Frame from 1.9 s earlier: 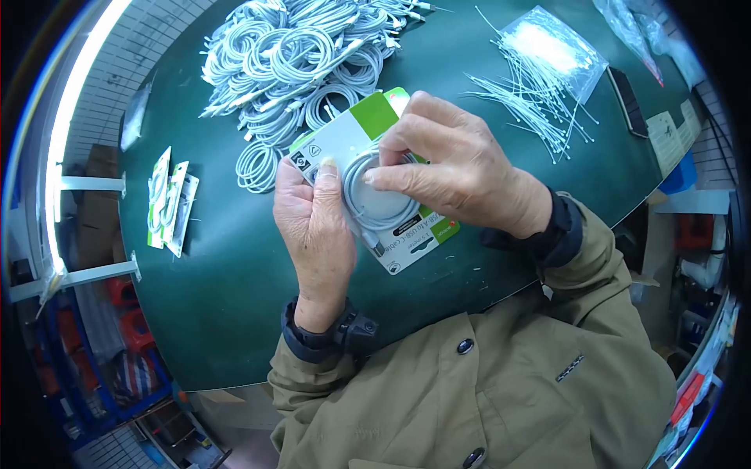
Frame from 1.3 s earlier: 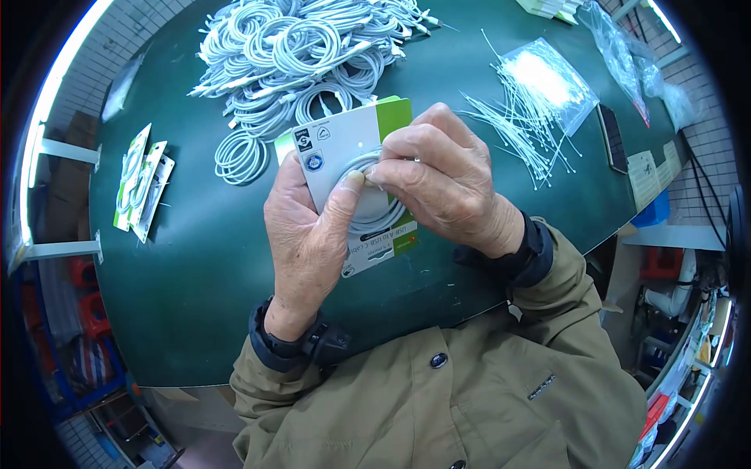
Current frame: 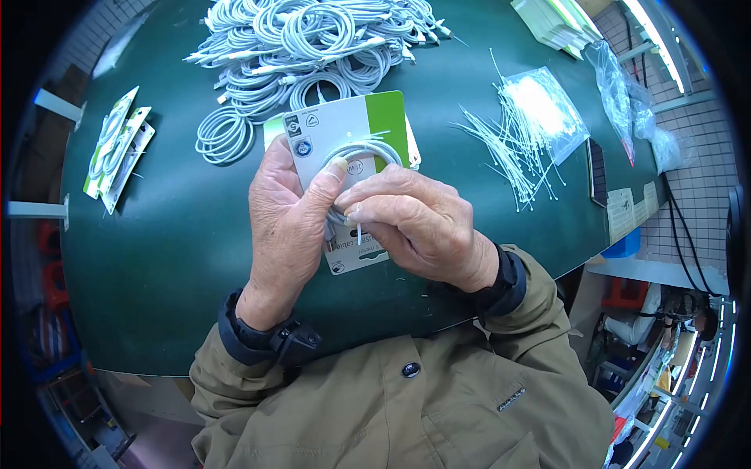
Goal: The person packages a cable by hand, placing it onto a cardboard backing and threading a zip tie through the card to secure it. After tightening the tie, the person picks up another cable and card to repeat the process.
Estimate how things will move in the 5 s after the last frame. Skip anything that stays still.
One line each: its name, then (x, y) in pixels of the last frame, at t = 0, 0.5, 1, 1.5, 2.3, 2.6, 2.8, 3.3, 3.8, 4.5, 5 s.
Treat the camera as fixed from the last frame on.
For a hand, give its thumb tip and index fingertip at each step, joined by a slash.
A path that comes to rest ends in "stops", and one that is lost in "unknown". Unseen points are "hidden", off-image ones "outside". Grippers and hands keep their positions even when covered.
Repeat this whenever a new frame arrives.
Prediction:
green and white backing card: (350, 182) (368, 198) (368, 195) (368, 195) (375, 196) (372, 196) (371, 199) (387, 204) (408, 212) (408, 210) (418, 216)
coiled white cable: (361, 179) (381, 200) (378, 198) (377, 198) (380, 205) (377, 208) (376, 208) (395, 216) (414, 232) (414, 233) (421, 239)
white zip tie: (358, 232) (403, 131) (391, 160) (377, 178) (394, 182) (388, 191) (391, 188) (394, 198) (417, 219) (407, 208) (423, 217)
left hand: (340, 163)/(329, 127) (367, 177)/(359, 143) (364, 177)/(355, 142) (364, 178)/(356, 142) (374, 185)/(360, 147) (377, 185)/(361, 149) (377, 185)/(361, 149) (386, 199)/(369, 146) (403, 218)/(388, 170) (406, 219)/(385, 165) (410, 232)/(403, 180)
right hand: (355, 216)/(356, 211) (391, 158)/(398, 144) (401, 189)/(382, 170) (398, 193)/(381, 176) (389, 167)/(387, 156) (391, 180)/(384, 172) (392, 172)/(386, 164) (440, 112)/(430, 108) (433, 186)/(409, 183) (405, 157)/(404, 161) (417, 153)/(417, 163)

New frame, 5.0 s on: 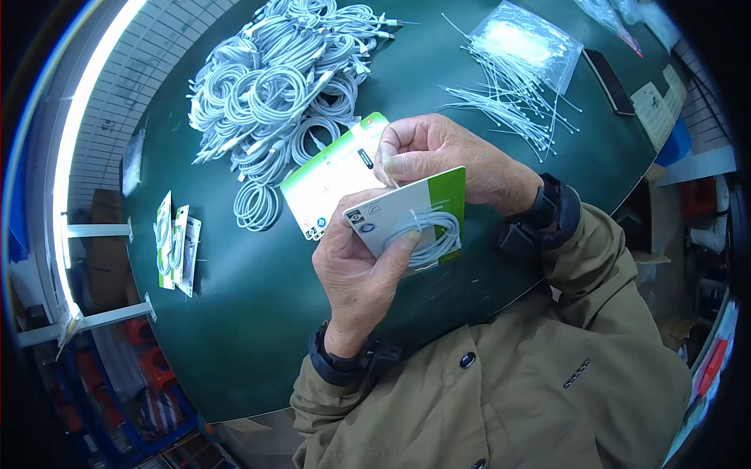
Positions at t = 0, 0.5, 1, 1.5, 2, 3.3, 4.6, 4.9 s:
green and white backing card: (412, 220) (434, 254) (433, 252) (431, 251) (427, 243) (431, 234) (355, 200) (371, 207)
coiled white cable: (422, 239) hidden hidden hidden hidden hidden (371, 211) (377, 206)
white zip tie: (415, 220) (410, 227) (401, 217) (400, 216) (404, 205) (403, 206) (362, 180) (358, 175)
left hand: (411, 237)/(385, 196) (435, 259)/(411, 253) (434, 255)/(409, 254) (435, 259)/(409, 255) (436, 258)/(400, 246) (435, 249)/(403, 233) (355, 194)/(281, 159) (365, 192)/(294, 156)
right hand: (381, 169)/(391, 175) (394, 203)/(393, 207) (391, 202)/(396, 202) (389, 199)/(396, 198) (392, 182)/(399, 183) (379, 171)/(390, 182) (375, 185)/(361, 162) (372, 176)/(361, 166)

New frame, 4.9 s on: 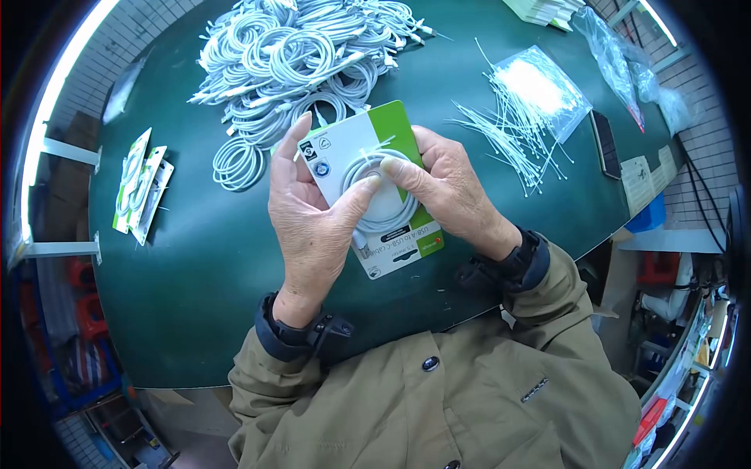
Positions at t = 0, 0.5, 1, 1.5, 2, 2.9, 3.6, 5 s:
green and white backing card: (373, 191) (365, 199) (353, 183) (370, 168) (375, 174) (370, 177) (367, 185) (139, 160)
coiled white cable: (379, 192) (368, 197) (358, 182) (377, 160) (379, 171) (375, 176) (374, 177) (124, 165)
white zip tie: (370, 157) (359, 162) (347, 150) (372, 126) (371, 139) (361, 145) (363, 144) hidden
left hand: (373, 175)/(310, 118) (357, 170)/(335, 139) (344, 181)/(337, 156) (365, 197)/(305, 151) (377, 217)/(388, 199) (360, 167)/(337, 145) (360, 167)/(334, 144) (127, 196)/(131, 190)
right hand: (385, 161)/(372, 150) (372, 167)/(360, 160) (372, 177)/(380, 133) (390, 148)/(387, 125) (398, 162)/(386, 134) (387, 154)/(385, 130) (387, 147)/(394, 128) (395, 154)/(387, 142)

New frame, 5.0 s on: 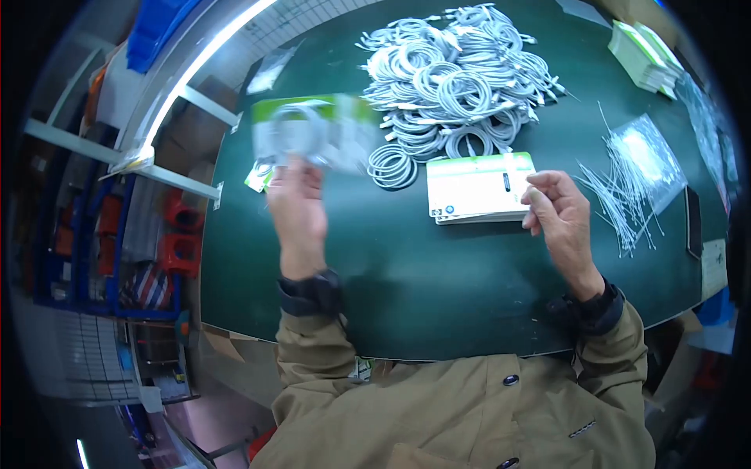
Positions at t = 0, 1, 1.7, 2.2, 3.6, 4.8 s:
green and white backing card: (312, 134) (286, 145) stops
coiled white cable: (392, 166) (347, 180) (495, 240) (504, 224) (486, 231) (474, 252)
left hand: (293, 158)/(296, 155) (358, 187)/(351, 186) (479, 251)/(481, 253) (488, 238)/(486, 239) (463, 191)/(486, 194) (474, 247)/(477, 231)
right hand: (531, 193)/(526, 182) (513, 209)/(511, 208) (539, 198)/(507, 191) (541, 186)/(509, 190) (507, 215)/(507, 244) (484, 257)/(487, 263)

